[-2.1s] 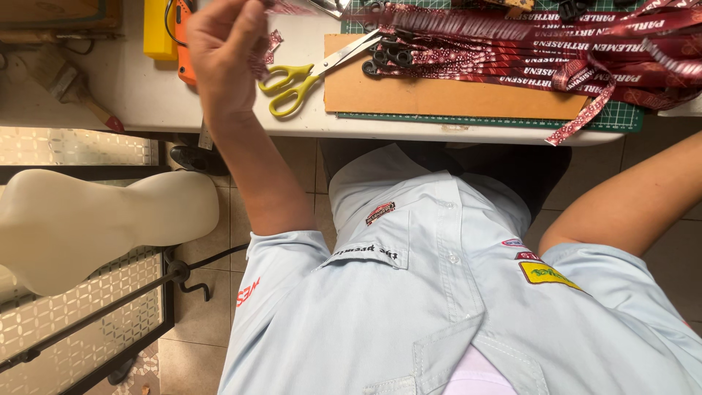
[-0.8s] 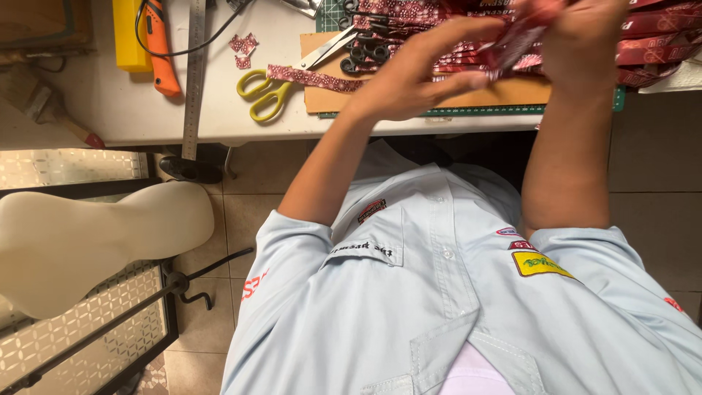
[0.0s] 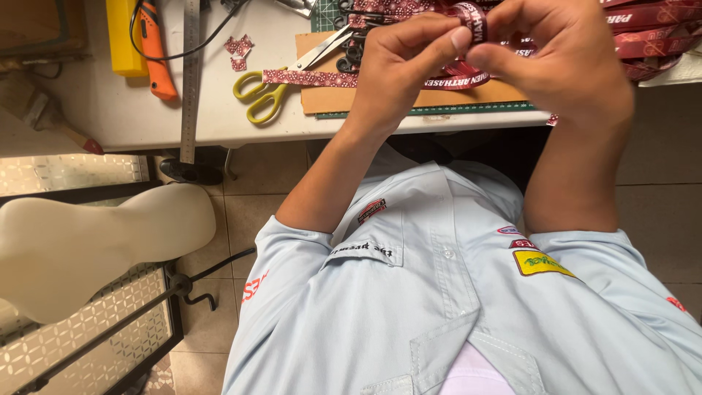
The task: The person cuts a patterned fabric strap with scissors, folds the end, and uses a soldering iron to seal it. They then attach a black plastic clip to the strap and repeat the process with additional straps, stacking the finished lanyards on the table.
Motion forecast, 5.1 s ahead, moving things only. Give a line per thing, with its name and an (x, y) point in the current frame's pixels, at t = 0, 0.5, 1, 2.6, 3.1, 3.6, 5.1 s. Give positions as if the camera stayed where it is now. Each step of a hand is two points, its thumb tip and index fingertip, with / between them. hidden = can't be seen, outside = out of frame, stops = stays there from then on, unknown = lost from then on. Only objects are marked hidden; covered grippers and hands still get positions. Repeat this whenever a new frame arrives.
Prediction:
red printed lanyard strap: (471, 26) (484, 40) (504, 54) (506, 40) (485, 25) (530, 24) (464, 66)
left hand: (457, 37)/(468, 26) (423, 40)/(420, 60) (471, 93)/(477, 98) (349, 75)/(351, 74) (328, 72)/(329, 69) (415, 58)/(416, 65) (459, 57)/(473, 33)
right hand: (488, 38)/(490, 30) (563, 26)/(553, 40) outside/(595, 3) outside/(692, 13) unknown

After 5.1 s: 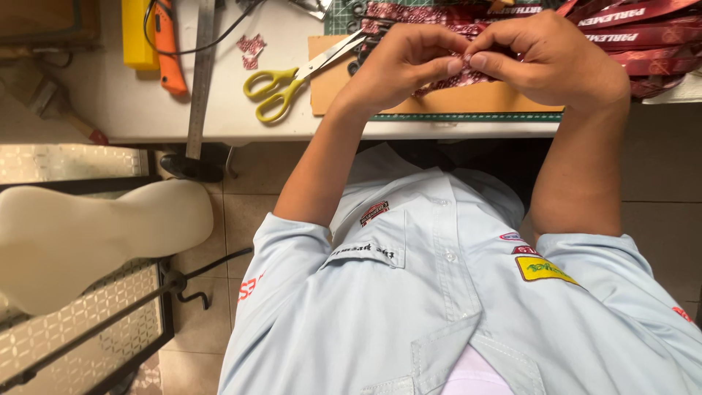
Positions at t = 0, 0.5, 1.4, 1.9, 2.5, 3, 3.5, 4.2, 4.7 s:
red printed lanyard strap: (467, 70) (470, 61) (473, 67) (475, 68) (481, 60) (481, 66) (481, 68) stops
left hand: (462, 62)/(477, 39) (449, 64)/(461, 49) (447, 71)/(459, 56) (459, 71)/(462, 60) (475, 90)/(476, 53) (475, 91)/(479, 67) (477, 93)/(471, 72) stops
right hand: (476, 60)/(468, 58) (482, 79)/(479, 44) (495, 50)/(492, 38) (492, 53)/(491, 35) (497, 48)/(492, 47) (497, 53)/(496, 53) (489, 62)/(492, 54) (489, 87)/(493, 55) (498, 72)/(498, 55)

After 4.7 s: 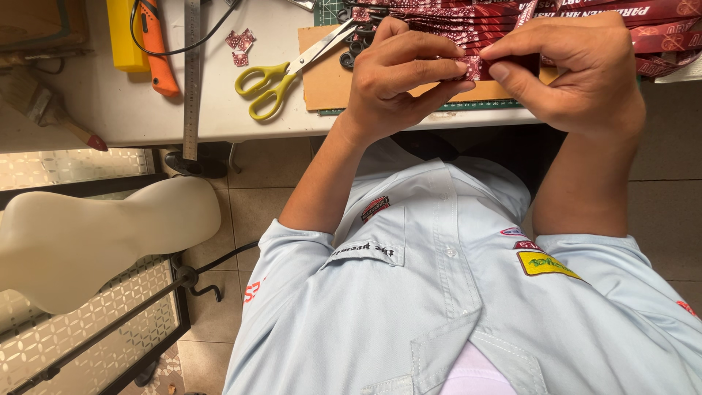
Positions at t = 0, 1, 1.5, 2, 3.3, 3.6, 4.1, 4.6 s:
red printed lanyard strap: (478, 67) (483, 66) (482, 65) (483, 66) (486, 64) (491, 66) (485, 73) (497, 40)
left hand: (472, 85)/(463, 71) (475, 90)/(471, 75) (477, 85)/(470, 72) (476, 87)/(472, 72) (460, 61)/(471, 45) (459, 61)/(469, 47) (469, 42)/(481, 38) (377, 3)/outside
right hand: (495, 65)/(494, 47) (493, 63)/(508, 18) (496, 57)/(511, 25) (500, 56)/(509, 28) (498, 55)/(493, 46) (495, 51)/(495, 37) (491, 38)/(484, 16) outside

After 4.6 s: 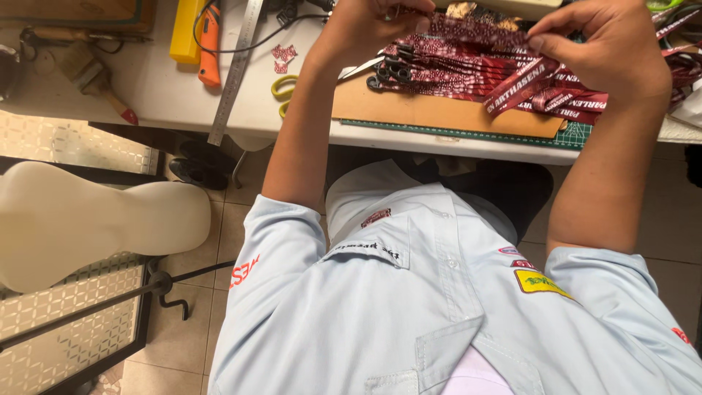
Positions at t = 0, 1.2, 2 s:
red printed lanyard strap: (518, 68) (551, 51) (512, 72)
left hand: (427, 23)/(430, 11) outside (494, 34)/(499, 25)
right hand: (537, 41)/(538, 34) (579, 44)/(578, 39) (495, 35)/(493, 7)

